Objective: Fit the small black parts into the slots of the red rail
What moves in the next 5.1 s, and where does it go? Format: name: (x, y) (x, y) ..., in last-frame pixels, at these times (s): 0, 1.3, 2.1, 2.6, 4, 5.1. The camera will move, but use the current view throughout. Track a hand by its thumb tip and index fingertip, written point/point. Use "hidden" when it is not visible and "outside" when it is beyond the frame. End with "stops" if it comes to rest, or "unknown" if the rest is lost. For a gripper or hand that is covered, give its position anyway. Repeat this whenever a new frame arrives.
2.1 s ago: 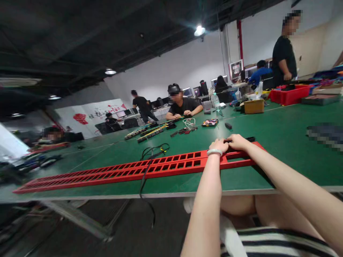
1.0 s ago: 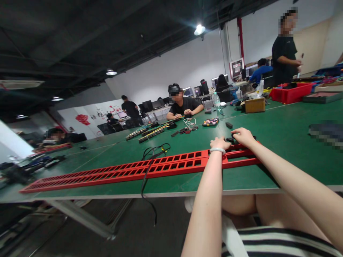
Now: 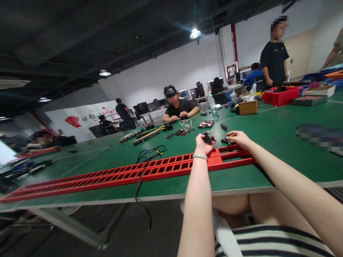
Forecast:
small black plastic part: (225, 141) (223, 149) stops
left hand: (205, 135)/(210, 132) (212, 139)/(214, 140) stops
right hand: (226, 138)/(226, 135) (226, 152)/(221, 145) (225, 151)/(221, 145) (225, 151)/(221, 146) (226, 153)/(221, 148) (226, 153)/(223, 148)

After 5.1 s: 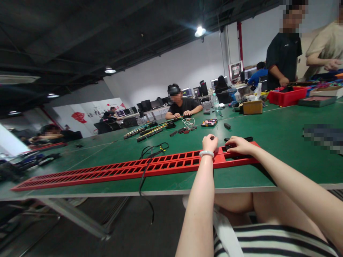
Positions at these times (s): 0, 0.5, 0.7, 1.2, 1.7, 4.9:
small black plastic parts (handful): (212, 138) (212, 138) (212, 138) (212, 138) (213, 138) (220, 139)
left hand: (215, 138)/(216, 138) (215, 139)/(216, 138) (215, 138)/(216, 138) (215, 139)/(216, 139) (216, 139)/(216, 138) (226, 141)/(223, 139)
right hand: (229, 151)/(225, 146) (228, 150)/(225, 148) (228, 150)/(225, 148) (229, 151)/(226, 148) (228, 150)/(226, 149) (212, 246)/(204, 221)

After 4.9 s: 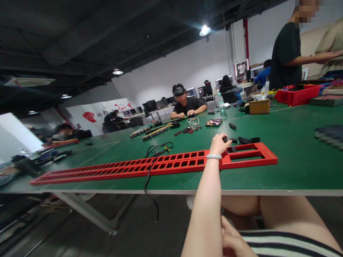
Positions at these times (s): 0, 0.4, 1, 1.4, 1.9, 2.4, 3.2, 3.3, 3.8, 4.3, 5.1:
small black plastic parts (handful): (226, 139) (226, 140) (226, 139) (228, 140) (228, 136) (233, 140) (231, 140) (232, 139) (231, 142) (232, 143) (232, 146)
right hand: (217, 248)/(209, 222) (219, 253)/(206, 234) (220, 248)/(226, 251) (233, 149)/(233, 146) (228, 143)/(227, 135) (239, 144)/(235, 138) (239, 147)/(233, 141) (238, 147)/(232, 140) (239, 147)/(234, 142) stops

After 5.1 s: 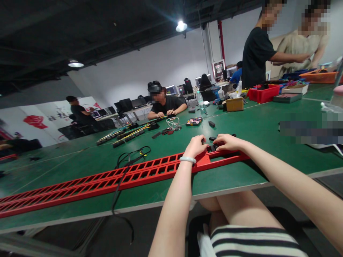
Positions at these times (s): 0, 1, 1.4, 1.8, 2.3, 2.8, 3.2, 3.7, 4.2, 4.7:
small black plastic parts (handful): (211, 148) (211, 148) (211, 149) (211, 148) (212, 145) (211, 141) (213, 140) (213, 142) (212, 140) (216, 142)
left hand: (207, 145)/(206, 143) (208, 146)/(206, 143) (208, 147)/(207, 145) (209, 147)/(207, 144) (209, 146)/(210, 143) (213, 147)/(214, 135) (216, 146)/(217, 135) (216, 147)/(218, 138) (215, 145)/(214, 140) (214, 145)/(213, 141)
right hand: (218, 150)/(213, 145) (218, 151)/(213, 146) (218, 152)/(214, 148) (218, 151)/(213, 147) (216, 150)/(213, 147) (213, 147)/(212, 141) (214, 143)/(215, 141) (216, 140)/(216, 138) (215, 146)/(212, 137) (219, 146)/(217, 139)

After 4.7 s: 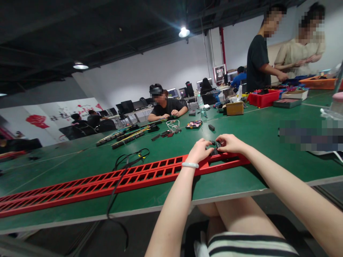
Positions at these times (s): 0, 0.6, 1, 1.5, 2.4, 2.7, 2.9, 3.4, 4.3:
left hand: (213, 149)/(213, 145) (219, 153)/(216, 151) (218, 153)/(215, 152) stops

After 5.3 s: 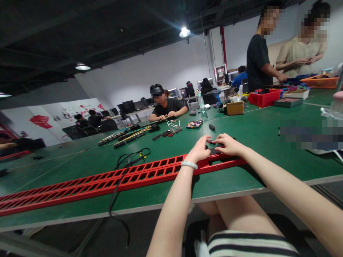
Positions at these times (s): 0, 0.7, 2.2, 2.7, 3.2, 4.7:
small black plastic parts (handful): (211, 144) (212, 144) (214, 145) (217, 148) stops
left hand: (207, 151)/(212, 138) (211, 149)/(215, 135) (211, 148)/(212, 144) (209, 148)/(214, 148) (210, 150)/(218, 148) (210, 152)/(219, 149)
right hand: (216, 150)/(212, 144) (214, 150)/(209, 141) (220, 147)/(218, 143) (222, 152)/(220, 146) (222, 153)/(218, 148) (221, 152)/(218, 149)

